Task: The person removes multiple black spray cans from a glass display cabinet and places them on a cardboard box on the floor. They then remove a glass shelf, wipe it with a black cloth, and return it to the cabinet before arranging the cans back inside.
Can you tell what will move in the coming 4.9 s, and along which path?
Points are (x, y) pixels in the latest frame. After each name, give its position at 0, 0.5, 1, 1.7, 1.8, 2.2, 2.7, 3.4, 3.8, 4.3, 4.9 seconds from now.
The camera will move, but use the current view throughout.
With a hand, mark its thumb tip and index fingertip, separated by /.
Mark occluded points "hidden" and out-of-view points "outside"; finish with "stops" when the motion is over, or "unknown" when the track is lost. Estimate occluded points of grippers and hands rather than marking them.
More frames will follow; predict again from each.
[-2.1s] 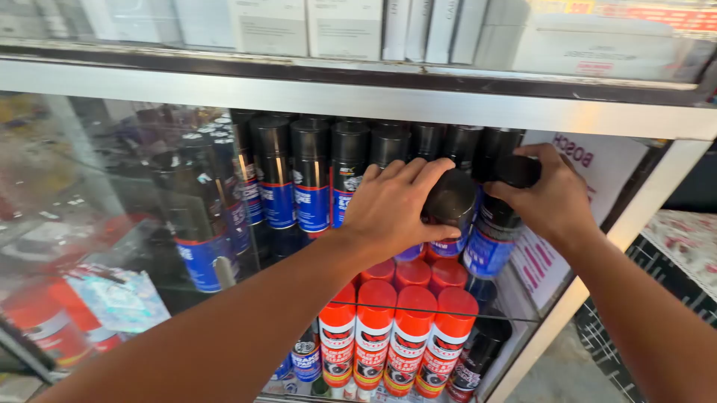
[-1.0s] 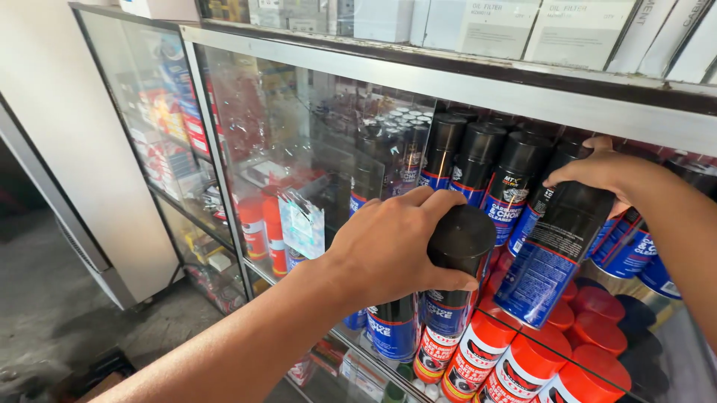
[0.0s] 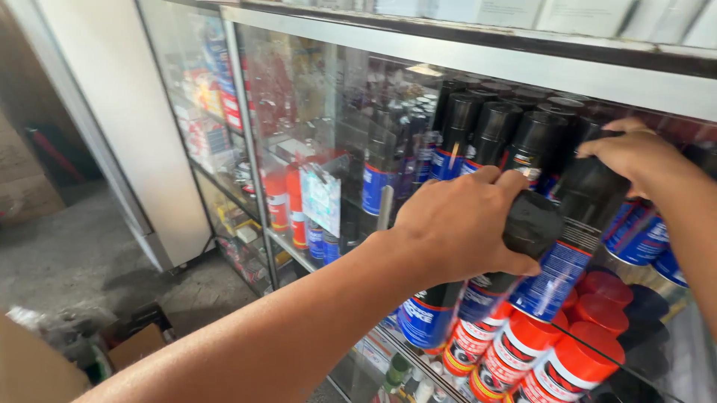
black and blue spray can: (510, 255) (539, 247) (508, 285) outside outside outside outside outside outside outside outside
black and blue spray can: (431, 305) (461, 302) (431, 347) outside outside outside outside hidden hidden outside outside
black and blue spray can: (571, 237) (585, 254) (590, 275) (413, 335) (350, 356) hidden hidden hidden outside stops
black and blue spray can: (572, 166) (579, 156) (580, 171) (364, 275) (309, 309) outside outside outside outside outside outside
left hand: (535, 281)/(522, 180) (577, 265)/(547, 178) (538, 306)/(505, 218) outside/(363, 345) outside/(316, 379) outside outside outside outside outside outside
right hand: (578, 155)/(607, 128) (587, 156)/(617, 128) (589, 153)/(609, 113) (382, 253)/(402, 203) (329, 282)/(338, 225) (200, 372)/(189, 329) outside/(188, 398) outside outside/(203, 387) outside/(209, 377) outside

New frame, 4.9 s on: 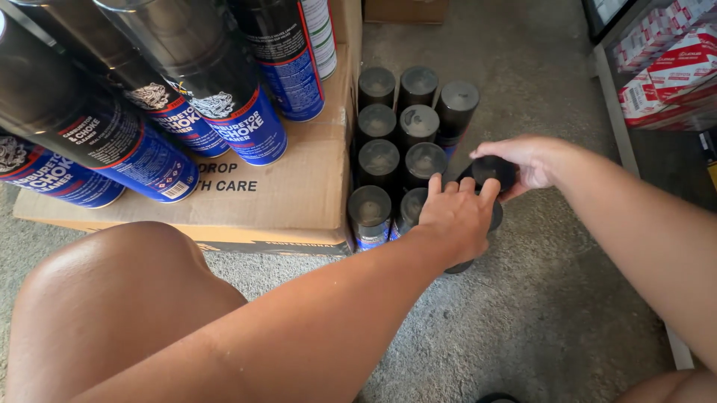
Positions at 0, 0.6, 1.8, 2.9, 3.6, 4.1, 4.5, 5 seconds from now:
black and blue spray can: (493, 217) (494, 190) (485, 180) hidden hidden hidden hidden hidden
black and blue spray can: (457, 262) (457, 262) (509, 232) hidden hidden hidden hidden hidden
black and blue spray can: (488, 176) (464, 139) (479, 143) hidden hidden hidden hidden hidden
left hand: (478, 239)/(484, 196) (476, 196)/(492, 168) (469, 254)/(502, 212) unknown
right hand: (473, 154)/(479, 166) (478, 121)/(476, 134) (516, 200)/(487, 231) unknown

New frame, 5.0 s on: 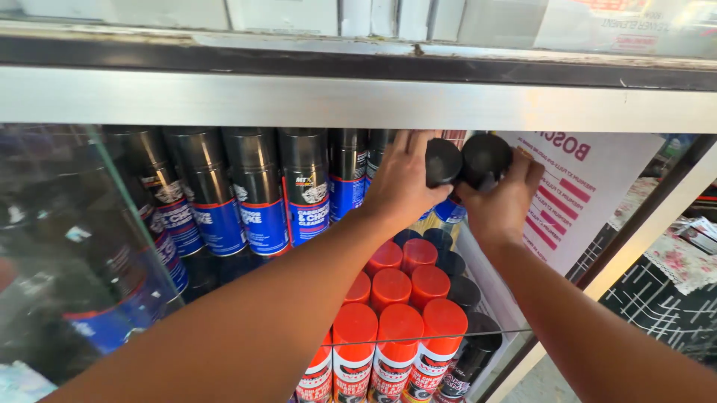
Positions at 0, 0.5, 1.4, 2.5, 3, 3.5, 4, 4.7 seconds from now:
black and blue spray can: (437, 174) (410, 212) (510, 297) (519, 293) (504, 299) (440, 397) outside outside
black and blue spray can: (476, 174) (476, 232) (493, 362) (492, 345) (509, 388) outside hidden outside
black and blue spray can: hidden hidden (376, 164) (385, 177) (397, 201) outside hidden outside
black and blue spray can: hidden hidden (340, 183) (342, 186) (351, 231) outside hidden outside
left hand: (448, 187)/(435, 134) (432, 192)/(390, 137) (391, 127)/(366, 77) (416, 146)/(405, 97) (414, 231)/(387, 157) outside unknown
right hand: (462, 185)/(513, 144) (456, 236)/(475, 193) (511, 335)/(493, 275) (514, 322)/(497, 273) (506, 340)/(484, 292) outside outside outside

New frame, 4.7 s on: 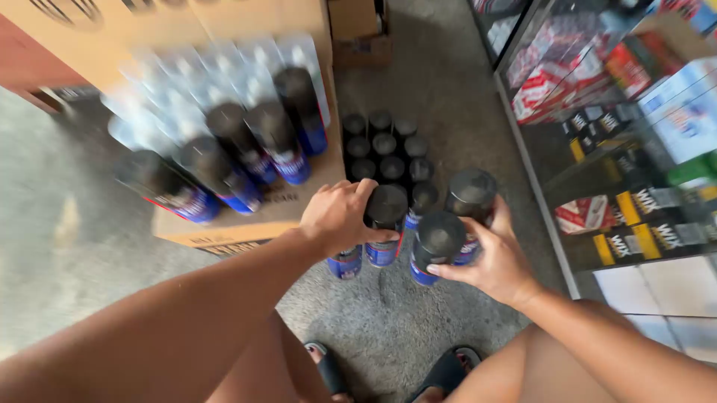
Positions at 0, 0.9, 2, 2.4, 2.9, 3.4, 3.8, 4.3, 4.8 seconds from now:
black and blue spray can: (468, 207) (422, 210) (438, 228) hidden hidden hidden hidden hidden hidden
black and blue spray can: (434, 246) (400, 237) (413, 249) (425, 277) hidden hidden hidden hidden hidden
black and blue spray can: (345, 255) (358, 238) hidden hidden hidden hidden hidden hidden hidden
left hand: (393, 238)/(370, 189) (387, 230)/(380, 186) (375, 242)/(378, 224) (490, 226)/(487, 220) outside unknown
right hand: (435, 270)/(449, 222) (397, 253)/(408, 218) (402, 265)/(419, 262) (511, 236)/(505, 246) outside unknown

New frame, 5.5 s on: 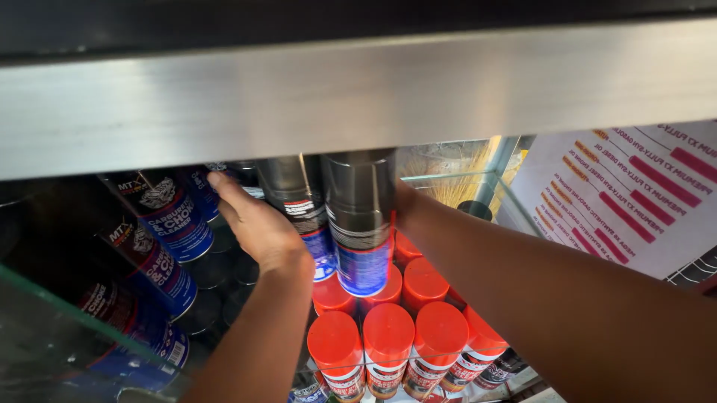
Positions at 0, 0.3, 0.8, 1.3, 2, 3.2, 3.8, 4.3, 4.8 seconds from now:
black and blue spray can: (362, 222) (379, 221) (384, 222) (382, 239) (411, 241) (605, 351) (573, 329) (540, 311) (462, 350)
black and blue spray can: (254, 171) (261, 168) (270, 165) (257, 181) (265, 221) (456, 360) (443, 348) (428, 349) outside
black and blue spray can: (303, 213) (316, 205) (322, 213) (334, 219) (334, 219) (300, 208) (324, 249) (345, 363) hidden
black and blue spray can: hidden hidden (342, 124) (342, 124) (342, 124) (330, 169) (352, 184) (352, 225) outside
left hand: (208, 172)/(226, 175) (243, 188)/(242, 195) (239, 196)/(257, 197) (284, 200)/(241, 201) (335, 262)/(239, 248) (357, 69)/(275, 25) (386, 155)/(304, 86) (399, 239)/(286, 149) unknown
right hand: (362, 160)/(341, 177) (368, 179)/(349, 196) (385, 181)/(362, 199) (373, 311)/(384, 223) (397, 334)/(402, 235) outside/(554, 362) (703, 293)/(514, 298) (656, 280)/(494, 332) (550, 335)/(419, 369)

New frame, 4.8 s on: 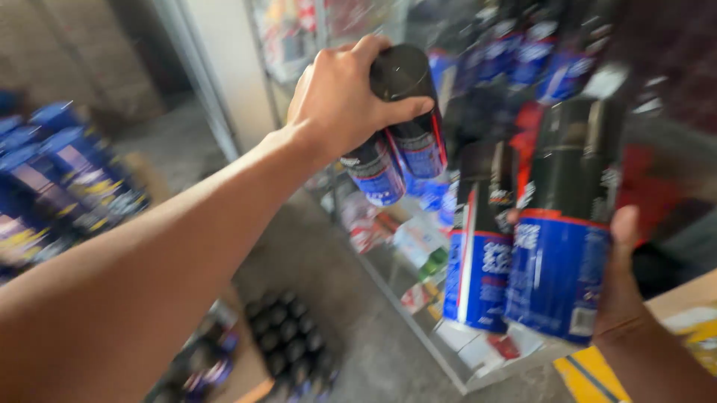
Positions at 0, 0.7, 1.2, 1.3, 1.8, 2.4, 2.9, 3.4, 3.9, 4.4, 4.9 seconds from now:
black and blue spray can: (566, 222) (330, 272) (297, 310) (292, 312) (284, 308) (247, 336) (233, 338) (227, 347) (217, 366) outside outside
black and blue spray can: (482, 237) (278, 319) (260, 350) (257, 352) (247, 346) (202, 375) (195, 377) (191, 367) stops
black and blue spray can: (370, 157) (206, 396) (186, 388) (189, 383) (158, 391) stops
black and blue spray can: (411, 112) (233, 359) (206, 356) (210, 351) (192, 338) stops
left hand: (425, 108)/(390, 49) (238, 365)/(220, 327) (209, 355)/(186, 335) (213, 349)/(187, 330) (208, 336)/(197, 333) (237, 367)/(207, 357) (231, 370)/(210, 376) (220, 369)/(211, 371) outside outside outside
right hand: (640, 211)/(532, 201) (347, 273)/(323, 275) (311, 303)/(291, 316) (303, 308)/(287, 318) (303, 298)/(275, 315) (250, 347)/(241, 339) (229, 361)/(228, 340) (222, 372)/(222, 349) (213, 398)/(213, 362) outside outside

